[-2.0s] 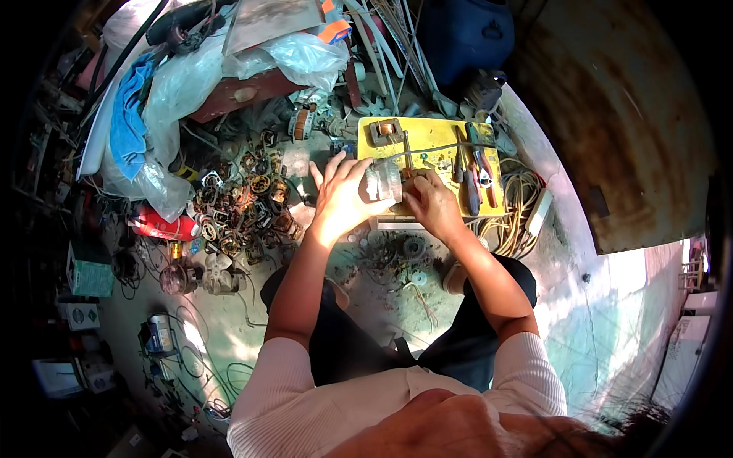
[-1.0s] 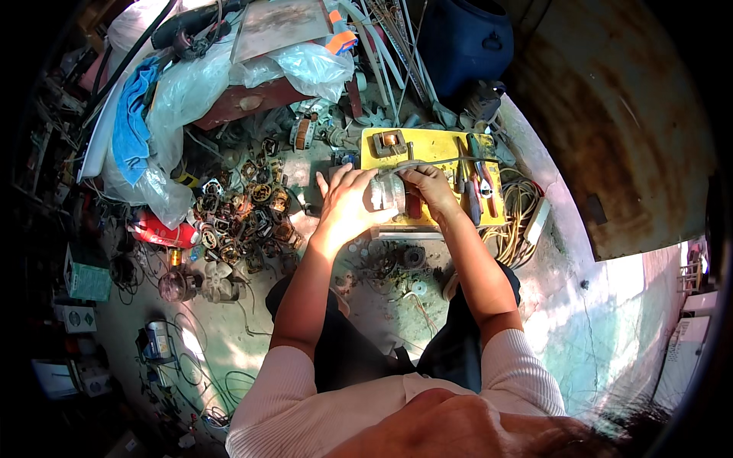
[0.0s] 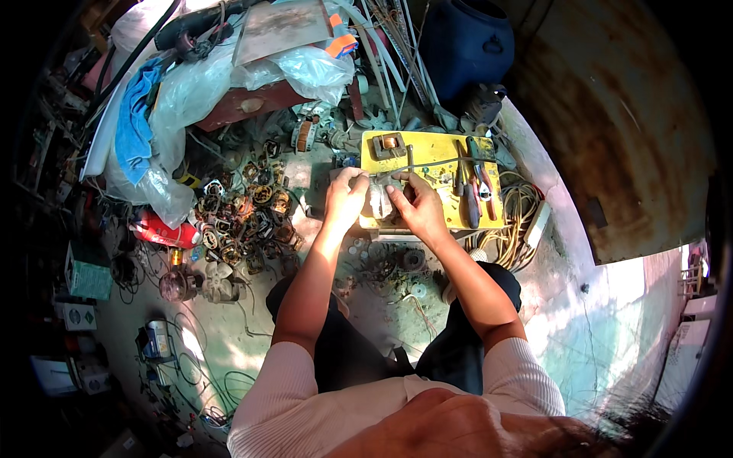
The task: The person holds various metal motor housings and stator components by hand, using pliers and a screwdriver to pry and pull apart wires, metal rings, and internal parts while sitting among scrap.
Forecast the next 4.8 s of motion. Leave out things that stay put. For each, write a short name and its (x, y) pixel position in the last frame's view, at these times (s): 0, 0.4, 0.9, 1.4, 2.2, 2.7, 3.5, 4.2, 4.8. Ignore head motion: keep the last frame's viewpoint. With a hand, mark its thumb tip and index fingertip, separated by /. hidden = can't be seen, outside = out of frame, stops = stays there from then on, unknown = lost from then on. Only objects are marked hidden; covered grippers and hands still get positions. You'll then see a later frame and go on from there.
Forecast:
silver motor end cover: (373, 198) (374, 197) (377, 197) (377, 197) (375, 195) (361, 195) (364, 201) (365, 203) (331, 189)
motor stator with copper windings and cable: (383, 197) (384, 196) (387, 196) (387, 196) (386, 195) (375, 195) (376, 201) (376, 205) (346, 191)
dark motor housing with rotor: (392, 197) (393, 196) (397, 196) (397, 196) (397, 194) (388, 198) (389, 201) (390, 202) (410, 184)
left hand: (361, 174)/(362, 174) (338, 168)/(344, 167) (372, 188)/(365, 176) (359, 180)/(350, 169) (382, 220)/(369, 172) (370, 211)/(370, 186) (376, 217)/(368, 187) (375, 217)/(371, 189) (334, 194)/(343, 181)
right hand: (391, 189)/(398, 179) (400, 185)/(407, 193) (419, 201)/(420, 201) (437, 186)/(436, 179) (420, 201)/(417, 188) (412, 192)/(409, 171) (388, 224)/(387, 188) (388, 223)/(390, 184) (410, 195)/(407, 173)

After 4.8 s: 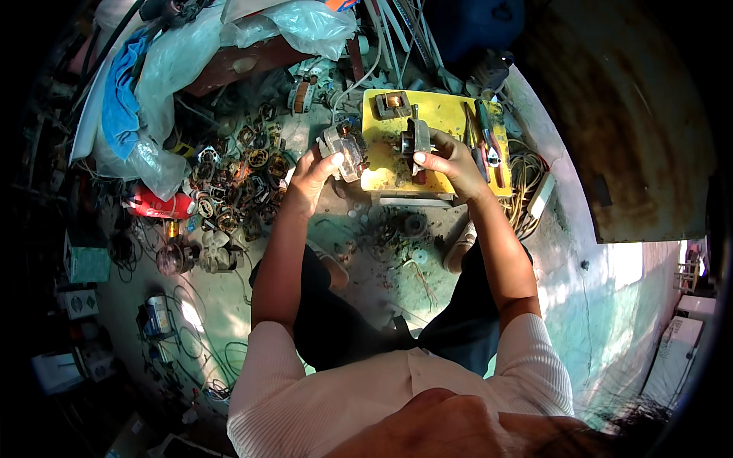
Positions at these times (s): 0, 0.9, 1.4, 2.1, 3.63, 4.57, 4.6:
silver motor end cover: (331, 150) (327, 154) (335, 155) (373, 166) (358, 167) (371, 223) (371, 227)
motor stator with copper windings and cable: (347, 152) (341, 154) (349, 154) (393, 167) (412, 163) (411, 223) (410, 227)
left hand: (334, 156)/(343, 142) (329, 155)/(339, 143) (342, 161)/(350, 145) (387, 193)/(385, 150) (349, 159)/(369, 144) (381, 252)/(379, 196) (384, 256)/(379, 200)
right hand: (416, 157)/(412, 135) (397, 161)/(422, 122) (403, 158)/(430, 120) (391, 206)/(401, 151) (424, 170)/(406, 156) (405, 233)/(398, 203) (403, 235)/(396, 207)

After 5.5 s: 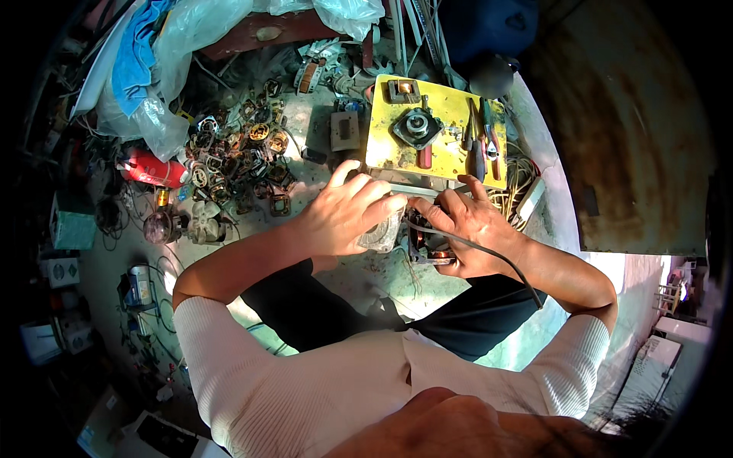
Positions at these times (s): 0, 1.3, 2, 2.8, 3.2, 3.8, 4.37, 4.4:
silver motor end cover: (383, 229) (319, 148) (336, 138) (343, 169) (344, 172) stops
motor stator with copper windings and cable: (431, 238) (448, 86) (440, 102) stops
long screwdriver with dark handle: (475, 142) (475, 142) (479, 145) (401, 222) (382, 232) stops
small metal retaining ring: hidden hidden (335, 138) (342, 169) (343, 172) stops
left hand: (366, 243)/(401, 199) (331, 139)/(320, 138) (309, 117)/(346, 120) (317, 144)/(358, 146) (321, 144)/(361, 145) (325, 147)/(361, 146) stops
right hand: (444, 259)/(415, 196) (428, 92)/(459, 96) (474, 166)/(491, 152) (421, 238)/(416, 219) (404, 248)/(401, 223) stops

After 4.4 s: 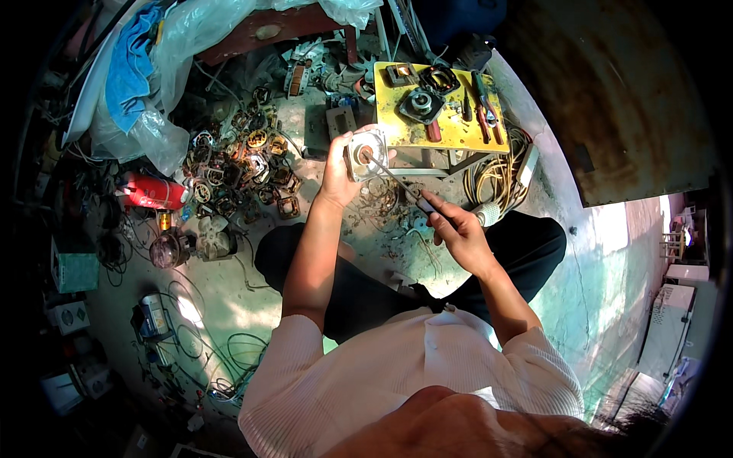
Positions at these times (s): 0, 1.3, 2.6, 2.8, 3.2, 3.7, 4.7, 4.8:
long screwdriver with dark handle: (417, 197) (382, 206) (405, 203) (407, 206) (397, 203) (399, 214) (397, 207) (396, 202)
left hand: (345, 130)/(377, 127) (338, 128)/(361, 128) (333, 128)/(370, 124) (336, 130)/(372, 127) (326, 130)/(366, 126) (333, 131)/(372, 131) (342, 142)/(374, 145) (338, 137)/(373, 140)
right hand: (432, 217)/(423, 193) (385, 223)/(385, 203) (425, 214)/(408, 203) (426, 214)/(409, 211) (414, 209)/(397, 212) (409, 219)/(392, 219) (401, 212)/(393, 217) (399, 209)/(391, 214)

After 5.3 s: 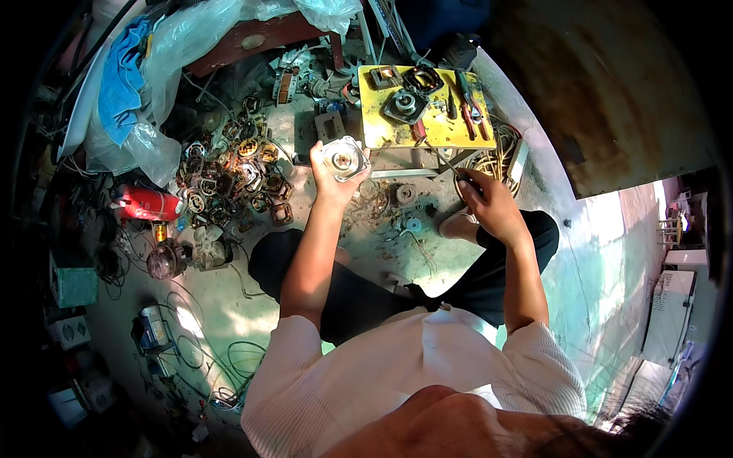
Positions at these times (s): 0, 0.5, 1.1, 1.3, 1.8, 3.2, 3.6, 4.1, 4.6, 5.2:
silver motor end cover: (342, 159) (351, 161) (357, 161) (357, 160) (360, 161) (360, 161) (362, 164) (363, 161) (366, 164) (375, 172)
long screwdriver with dark handle: (456, 171) (483, 128) (425, 188) (423, 196) (418, 202) (465, 156) (459, 164) (419, 205) (412, 207) (418, 211)
small metal retaining ring: (393, 146) (442, 128) stops
left hand: (318, 141)/(350, 139) (330, 138)/(363, 140) (333, 135)/(370, 137) (334, 135)/(369, 136) (337, 137)/(371, 137) (334, 139)/(369, 140) (337, 138)/(374, 142) (338, 140)/(374, 136) (338, 144)/(378, 141) (349, 145)/(387, 149)
right hand: (462, 186)/(463, 176) (487, 135)/(494, 132) (434, 202)/(430, 186) (431, 204)/(423, 196) (430, 204)/(418, 203) (471, 169)/(472, 158) (465, 178)/(466, 161) (432, 211)/(420, 200) (430, 211)/(414, 204) (434, 211)/(417, 206)

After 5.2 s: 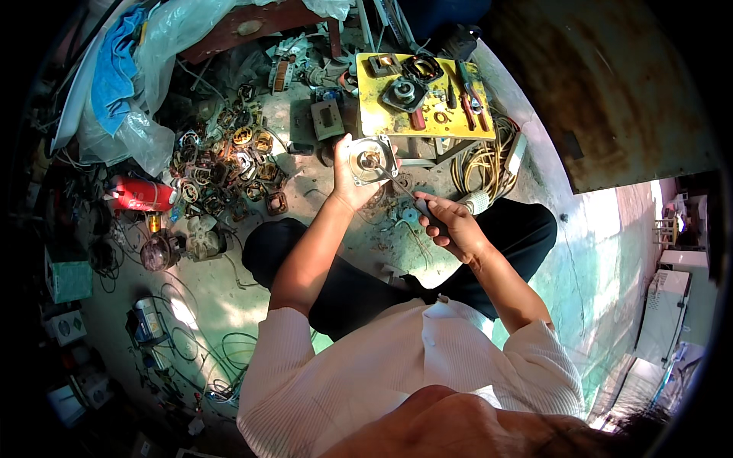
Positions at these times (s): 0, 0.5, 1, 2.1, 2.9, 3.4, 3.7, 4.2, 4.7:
long screwdriver with dark handle: (416, 200) (423, 190) (420, 168) (449, 125) (479, 117) (415, 201) (407, 202) (410, 199) (424, 193)
right hand: (432, 201)/(415, 196) (432, 203)/(423, 182) (409, 180)/(418, 177) (437, 136)/(442, 132) (465, 127)/(469, 124) (427, 206)/(413, 195) (419, 205)/(405, 197) (415, 209)/(409, 187) (435, 208)/(423, 190)

